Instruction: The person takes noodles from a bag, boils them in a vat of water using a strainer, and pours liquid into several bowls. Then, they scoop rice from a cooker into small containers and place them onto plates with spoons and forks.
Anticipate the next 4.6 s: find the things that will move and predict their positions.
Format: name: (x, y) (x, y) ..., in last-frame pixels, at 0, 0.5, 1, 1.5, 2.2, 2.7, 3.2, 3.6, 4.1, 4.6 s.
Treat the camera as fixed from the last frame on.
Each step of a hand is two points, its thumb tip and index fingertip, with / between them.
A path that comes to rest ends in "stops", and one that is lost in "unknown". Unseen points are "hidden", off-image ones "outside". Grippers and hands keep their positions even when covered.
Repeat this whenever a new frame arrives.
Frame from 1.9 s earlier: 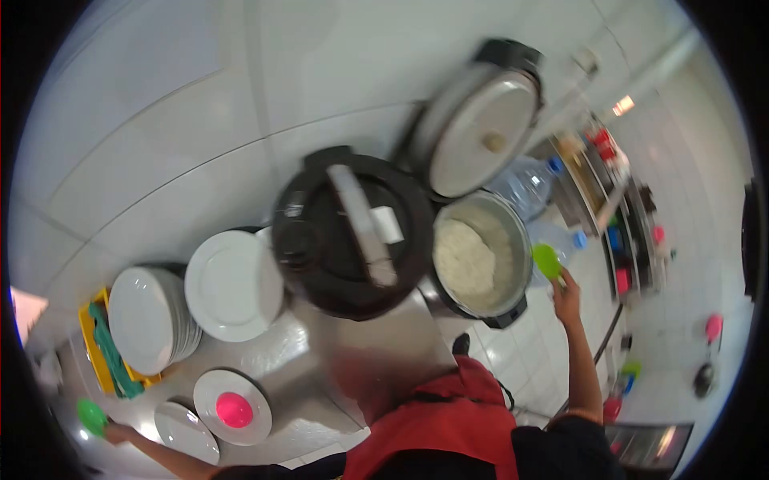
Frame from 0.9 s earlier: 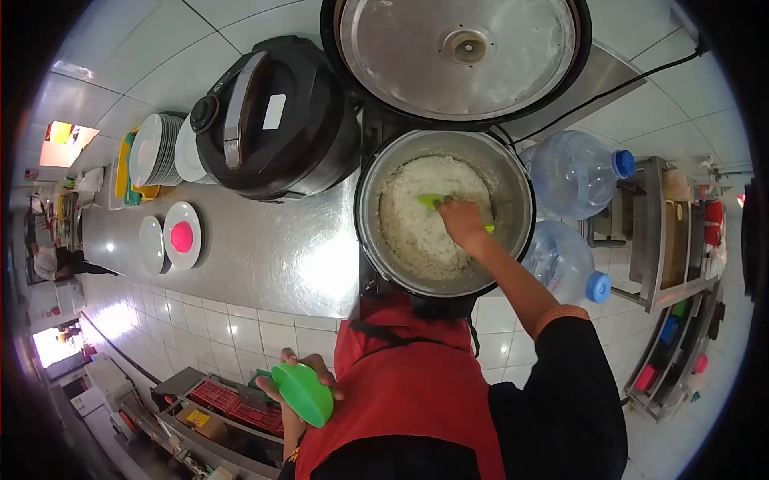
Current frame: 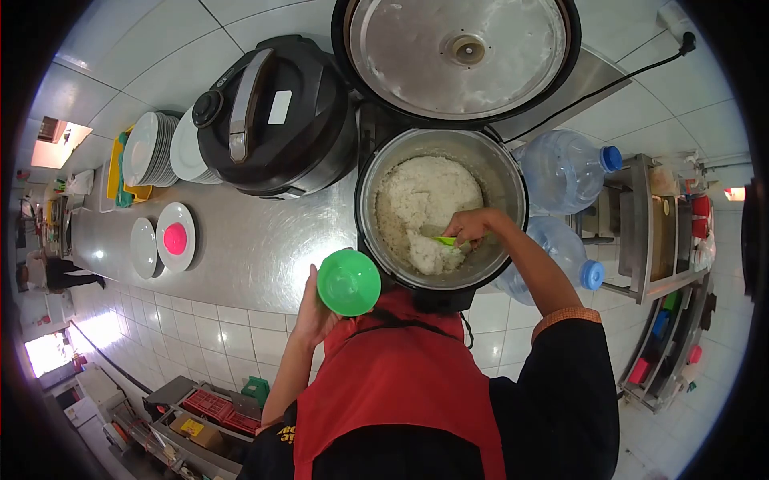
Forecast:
small green bowl: (348, 282) (417, 226) (404, 195) (351, 248) (423, 217) (424, 227) (431, 229) (424, 236) (427, 206) (435, 219)
lime green rice paddle: (445, 239) (472, 212) (447, 190) (445, 239) (485, 195) (446, 208) (460, 198) (448, 212) (448, 241) (469, 214)
left hand: (308, 263)/(347, 254) (401, 209)/(405, 201) (371, 179)/(409, 176) (315, 230)/(352, 219) (398, 194)/(430, 194) (403, 197)/(437, 198) (409, 202)/(439, 201) (409, 202)/(439, 205) (404, 188)/(431, 185) (414, 200)/(434, 189)
right hand: (456, 247)/(443, 245) (477, 225)/(462, 208) (460, 200)/(452, 190) (449, 237)/(441, 231) (491, 224)/(493, 191) (460, 234)/(455, 207) (470, 220)/(467, 195) (454, 238)/(451, 210) (456, 263)/(453, 236) (477, 234)/(471, 205)

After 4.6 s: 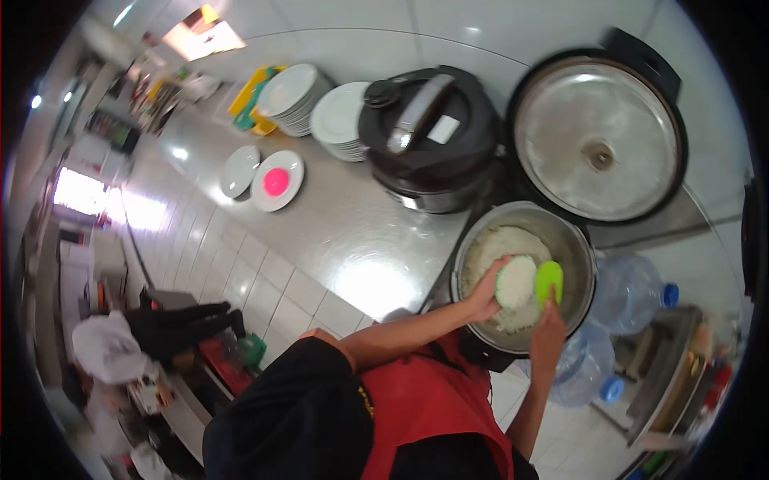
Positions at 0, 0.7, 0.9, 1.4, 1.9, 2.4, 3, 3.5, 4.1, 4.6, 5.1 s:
small green bowl: (515, 283) (517, 287) (471, 275) (232, 188) (238, 167) stops
lime green rice paddle: (549, 288) (579, 303) (591, 297) (371, 250) (291, 223) (251, 176) (281, 94) stops
metal spoon: hidden hidden hidden hidden hidden hidden hidden hidden (198, 89) (198, 90) (209, 138)
metal spoon: hidden hidden hidden hidden hidden hidden hidden hidden (223, 94) (224, 98) (234, 152)
left hand: (511, 258)/(529, 258) (496, 261)/(526, 263) (440, 250)/(482, 250) (221, 181)/(227, 174) (239, 165)/(230, 157) (202, 167)/(204, 168) (242, 108)/(239, 104) (242, 106)/(240, 107) (222, 102)/(227, 101) (221, 102)/(222, 109) (231, 110)/(231, 114)
right hand: (546, 308)/(552, 283) (558, 333)/(565, 320) (577, 318)/(585, 302) (341, 257)/(362, 241) (275, 228)/(283, 201) (239, 185)/(246, 161) (255, 108)/(264, 93) (221, 114)/(226, 104) (218, 99)/(224, 101) (223, 106)/(225, 104) (235, 165)/(239, 165)

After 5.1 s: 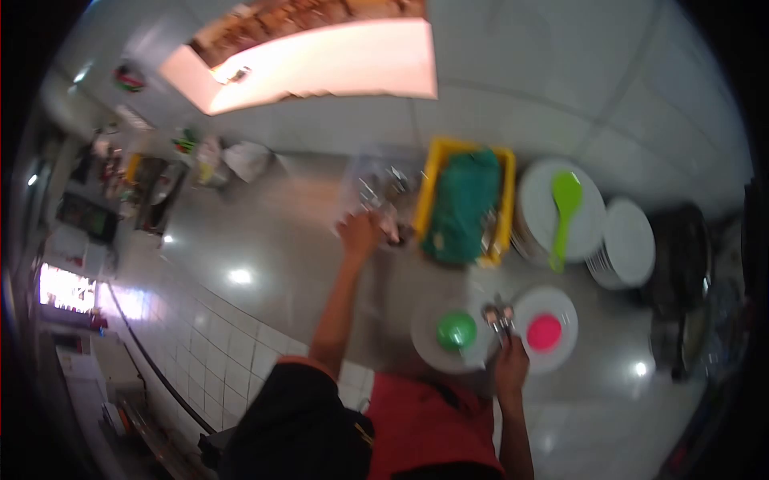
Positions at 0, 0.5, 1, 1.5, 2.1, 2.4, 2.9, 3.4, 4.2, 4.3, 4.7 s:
metal spoon: (508, 322) (493, 326) (566, 334) stops
metal fork: hidden hidden hidden hidden (584, 322) (418, 255) (468, 297) (474, 306) (418, 201) (437, 220) (526, 334)
metal fork: hidden hidden hidden hidden hidden hidden hidden (423, 187) (387, 218) (400, 228) (402, 276)
left hand: (376, 217)/(369, 222) (432, 282)/(428, 266) (490, 360)/(489, 357) unknown
right hand: (507, 338)/(507, 335) (499, 348)/(502, 342) (570, 349)/(569, 341) unknown

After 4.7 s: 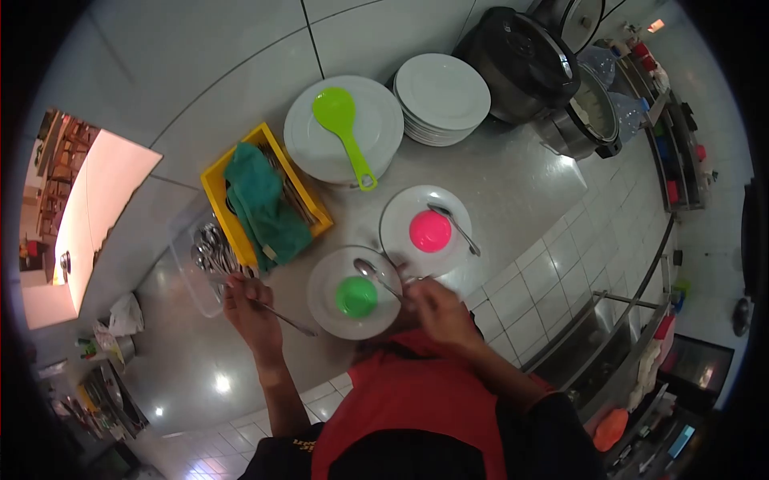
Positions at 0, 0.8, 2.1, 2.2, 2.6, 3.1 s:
metal fork: (395, 269) (463, 213) (454, 210) (450, 206) (455, 227) (455, 227)
metal fork: (267, 310) (364, 282) (372, 276) (378, 274) (390, 290) (390, 290)
left hand: (240, 280)/(255, 279) (406, 293)/(378, 286) (418, 300)/(388, 281) (439, 290)/(416, 267) (574, 242)/(573, 215) (619, 120)/(612, 105)
right hand: (418, 290)/(413, 284) (469, 227)/(468, 214) (457, 228)/(456, 207) (458, 233)/(455, 210) (557, 257)/(554, 247) (653, 192)/(647, 185)

